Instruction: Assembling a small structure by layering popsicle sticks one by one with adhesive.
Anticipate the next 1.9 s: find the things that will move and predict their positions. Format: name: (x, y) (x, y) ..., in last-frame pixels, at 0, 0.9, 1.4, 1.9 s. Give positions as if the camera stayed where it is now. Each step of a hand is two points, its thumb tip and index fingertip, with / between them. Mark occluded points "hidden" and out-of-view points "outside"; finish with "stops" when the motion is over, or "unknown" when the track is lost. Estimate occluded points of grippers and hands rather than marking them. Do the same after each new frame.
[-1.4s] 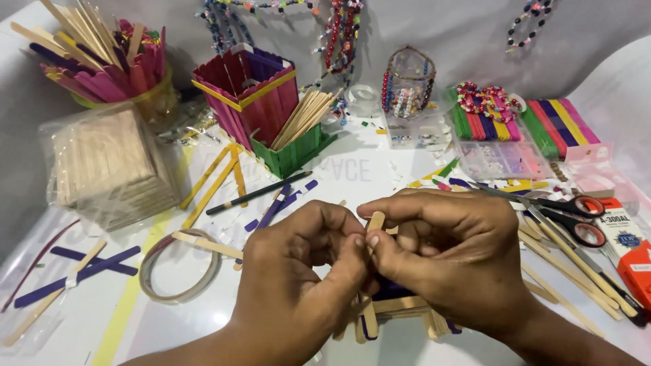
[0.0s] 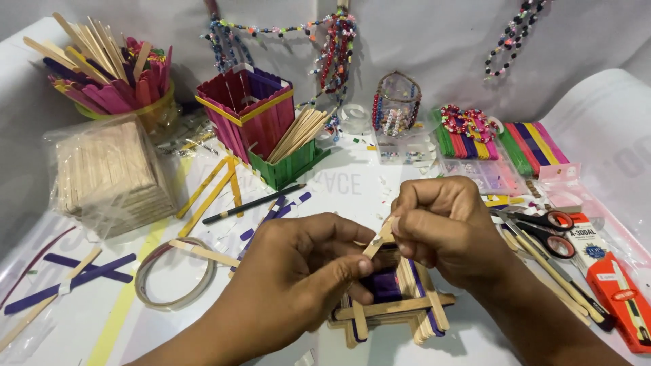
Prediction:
plain wooden popsicle stick: (364, 258) (331, 285) (352, 254) (364, 257)
left hand: (369, 265)/(374, 252) (361, 251)/(361, 251) (357, 246)/(364, 222) (365, 256)/(369, 272)
right hand: (393, 219)/(404, 234) (383, 262)/(374, 244) (394, 217)/(388, 177) (384, 237)/(392, 250)

